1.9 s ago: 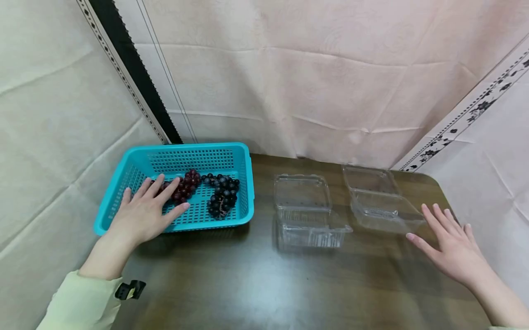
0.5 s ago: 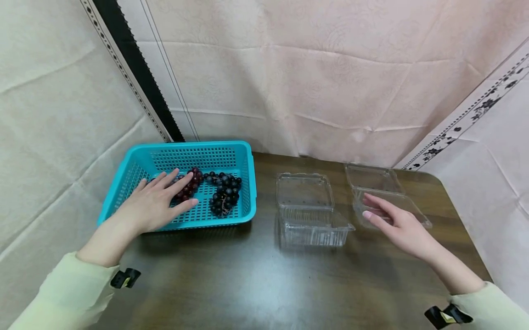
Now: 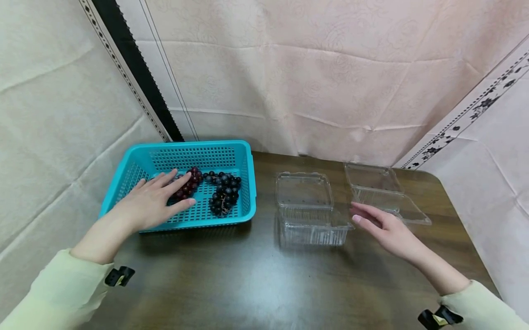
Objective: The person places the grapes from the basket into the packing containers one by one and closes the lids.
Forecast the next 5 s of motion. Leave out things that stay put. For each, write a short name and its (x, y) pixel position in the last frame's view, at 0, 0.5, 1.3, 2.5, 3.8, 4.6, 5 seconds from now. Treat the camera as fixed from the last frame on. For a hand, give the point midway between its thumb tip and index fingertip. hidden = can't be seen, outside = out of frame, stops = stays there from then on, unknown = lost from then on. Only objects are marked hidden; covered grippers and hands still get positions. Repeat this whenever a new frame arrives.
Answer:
bunch of red grapes: (186, 187) (186, 187) (186, 187) (186, 187) (174, 183) stops
right hand: (351, 211) (349, 218) (343, 238) (340, 244) stops

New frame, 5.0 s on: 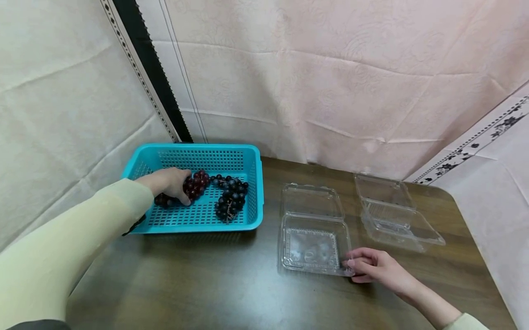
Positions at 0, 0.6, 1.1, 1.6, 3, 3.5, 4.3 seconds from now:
bunch of red grapes: (185, 188) (184, 190) (181, 192) (178, 185) (212, 155) (247, 157) (292, 177)
left hand: (189, 186) (186, 188) (186, 186) (184, 176) (218, 146) (251, 147) (297, 167)

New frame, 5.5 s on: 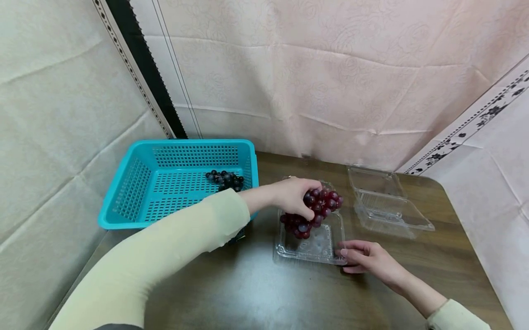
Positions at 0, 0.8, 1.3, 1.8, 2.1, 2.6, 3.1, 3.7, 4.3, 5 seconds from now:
bunch of red grapes: (311, 211) (315, 226) (316, 232) (316, 238) (315, 239) (315, 239) (309, 237) stops
left hand: (315, 208) (316, 225) (319, 231) (318, 235) (318, 237) (318, 238) (319, 209) (301, 192) (283, 190) (281, 189)

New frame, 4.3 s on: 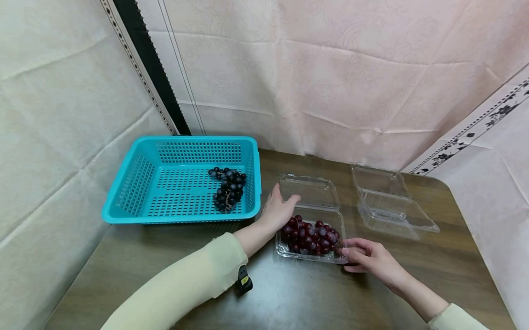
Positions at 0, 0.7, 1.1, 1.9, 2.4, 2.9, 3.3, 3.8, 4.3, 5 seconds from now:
clear plastic clamshell container: (310, 220) (310, 217) (313, 214) (315, 218) (315, 222) (315, 228) stops
left hand: (286, 188) (284, 187) (286, 181) (293, 171) (298, 179) (304, 195) (303, 213) (299, 231) (297, 235) unknown
right hand: (342, 246) (341, 247) (341, 247) (340, 246) (340, 246) (341, 246) (344, 244) (353, 243) (348, 249) (341, 258)

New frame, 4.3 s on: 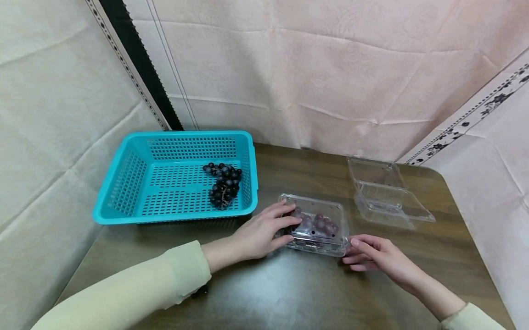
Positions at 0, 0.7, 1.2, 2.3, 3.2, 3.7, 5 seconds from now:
right hand: (347, 242) (341, 252) (339, 254) (338, 255) (339, 254) (339, 255) (347, 250)

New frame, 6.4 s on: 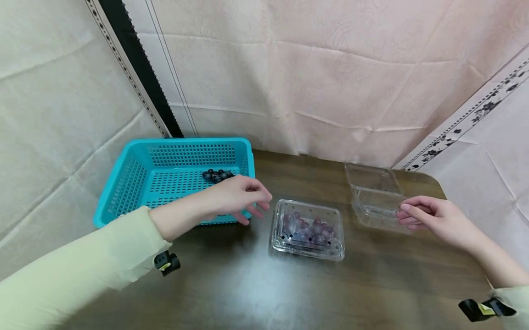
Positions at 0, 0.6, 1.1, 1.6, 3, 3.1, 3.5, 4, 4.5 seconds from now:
bunch of black grapes: (219, 177) (219, 177) (219, 177) (219, 177) (225, 188) (225, 188) (223, 191) stops
left hand: (268, 200) (245, 175) (233, 165) (223, 163) (221, 181) (221, 181) (223, 181) (227, 181) (229, 182)
right hand: (401, 208) (418, 206) (424, 214) (421, 225) (412, 232) stops

